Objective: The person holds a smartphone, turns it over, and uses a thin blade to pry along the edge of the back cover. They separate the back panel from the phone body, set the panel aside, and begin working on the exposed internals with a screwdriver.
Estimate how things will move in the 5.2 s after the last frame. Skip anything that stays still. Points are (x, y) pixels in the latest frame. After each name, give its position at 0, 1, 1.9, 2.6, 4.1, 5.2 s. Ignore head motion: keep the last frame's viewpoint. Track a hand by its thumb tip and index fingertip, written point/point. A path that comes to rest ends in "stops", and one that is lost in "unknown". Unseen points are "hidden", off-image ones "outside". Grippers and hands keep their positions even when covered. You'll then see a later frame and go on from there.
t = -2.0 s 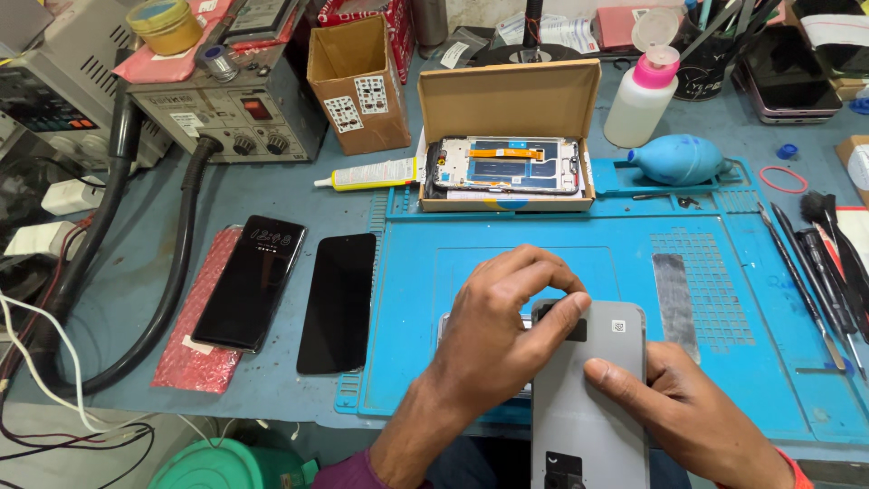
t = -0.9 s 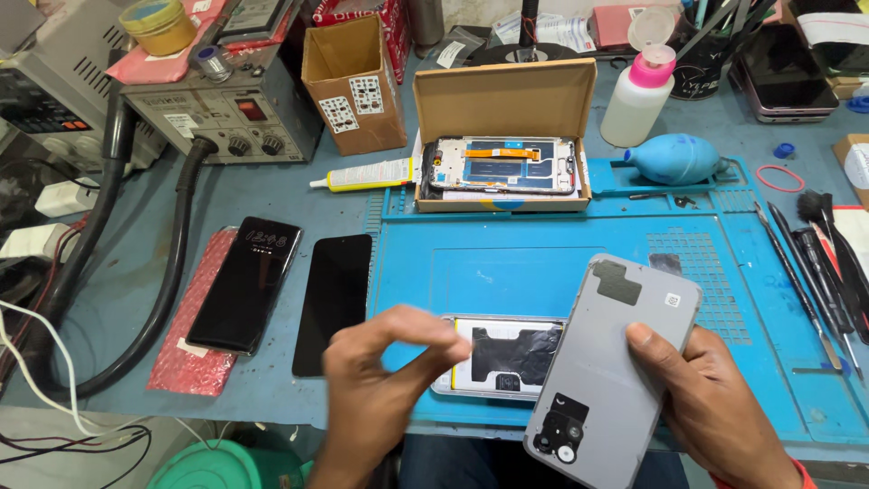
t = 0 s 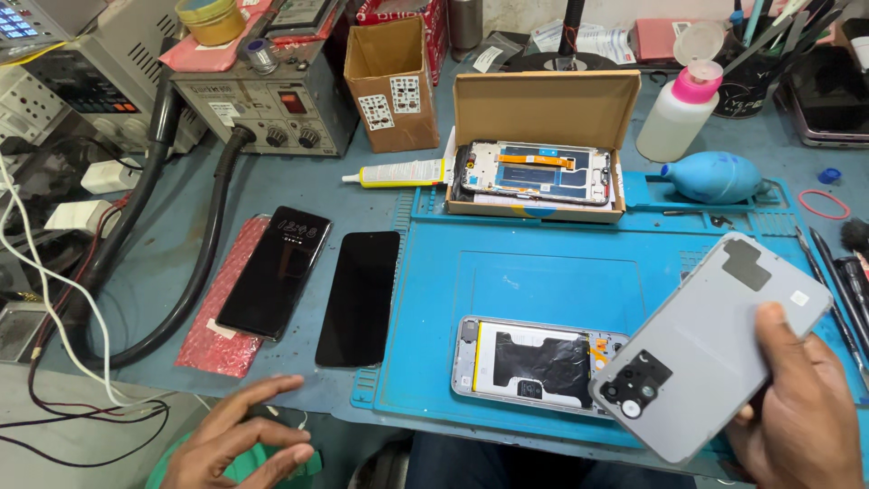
grey phone back cover: (710, 348) (673, 339) (660, 313) (616, 314) (607, 329) (521, 227)
left hand: (296, 448)/(294, 435) (453, 336)/(450, 337) (290, 394)/(299, 380) (542, 387)/(557, 303) (546, 396)/(561, 312) (469, 277)/(481, 186)
right hand: (770, 308)/(729, 299) (737, 324)/(707, 307) (724, 326)/(678, 308) (704, 335)/(673, 340) (724, 321)/(730, 315) (851, 364)/(839, 358)

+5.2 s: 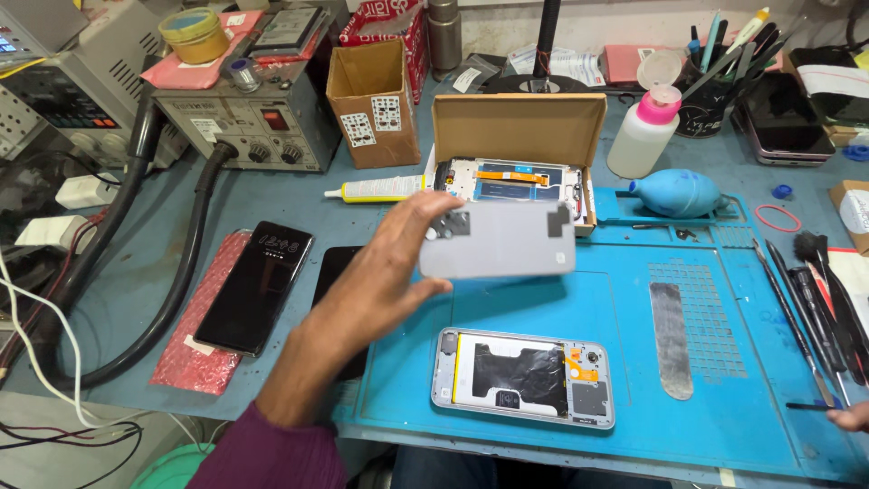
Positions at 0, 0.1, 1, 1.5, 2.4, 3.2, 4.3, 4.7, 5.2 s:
grey phone back cover: (497, 240) (473, 242) (434, 264) stops
opened phone body with exposed battery: (521, 379) (521, 379) (521, 379) (522, 379) (549, 372) (566, 340) (574, 361) (580, 358) (583, 358)
flat metal pry blade: (669, 340) (669, 340) (669, 340) (678, 340) (771, 337) (776, 349) stops
left hand: (448, 289)/(457, 201) (430, 283)/(439, 206) (448, 395)/(462, 289) (466, 427)/(483, 337) (500, 428)/(498, 349) (549, 413)/(517, 313) (528, 412)/(530, 308) (535, 407)/(532, 310) (534, 406)/(536, 308)
right hand: (809, 368)/(798, 362) (806, 372)/(796, 364) (752, 387)/(770, 342) (651, 351)/(689, 286) (771, 317)/(785, 287) (610, 400)/(619, 355) (586, 327)/(574, 293) (772, 298)/(790, 271) (808, 295)/(816, 262)

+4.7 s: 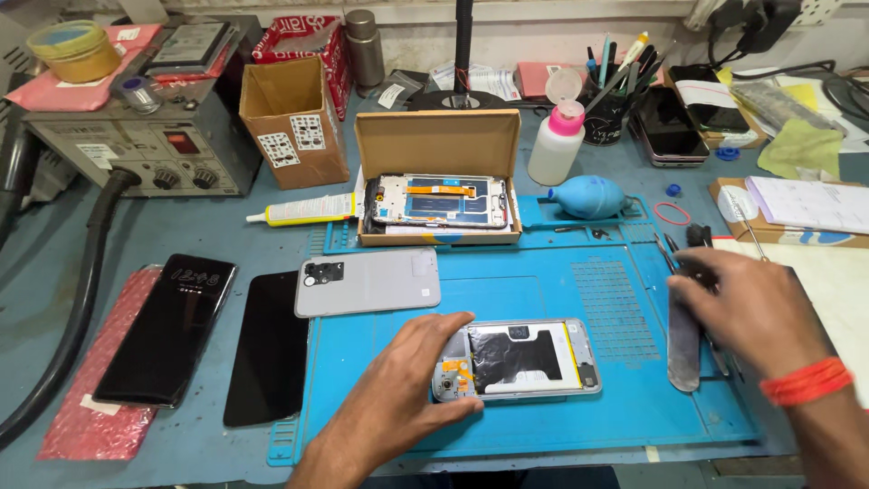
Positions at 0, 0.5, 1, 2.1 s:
black precision screwdriver: hidden hidden (652, 235) (495, 276)
left hand: (479, 413)/(467, 318) (478, 412)/(471, 315) (484, 413)/(467, 305) (483, 415)/(459, 299)
right hand: (672, 283)/(684, 257) (702, 276)/(705, 246) (657, 230)/(674, 193) (492, 288)/(494, 245)

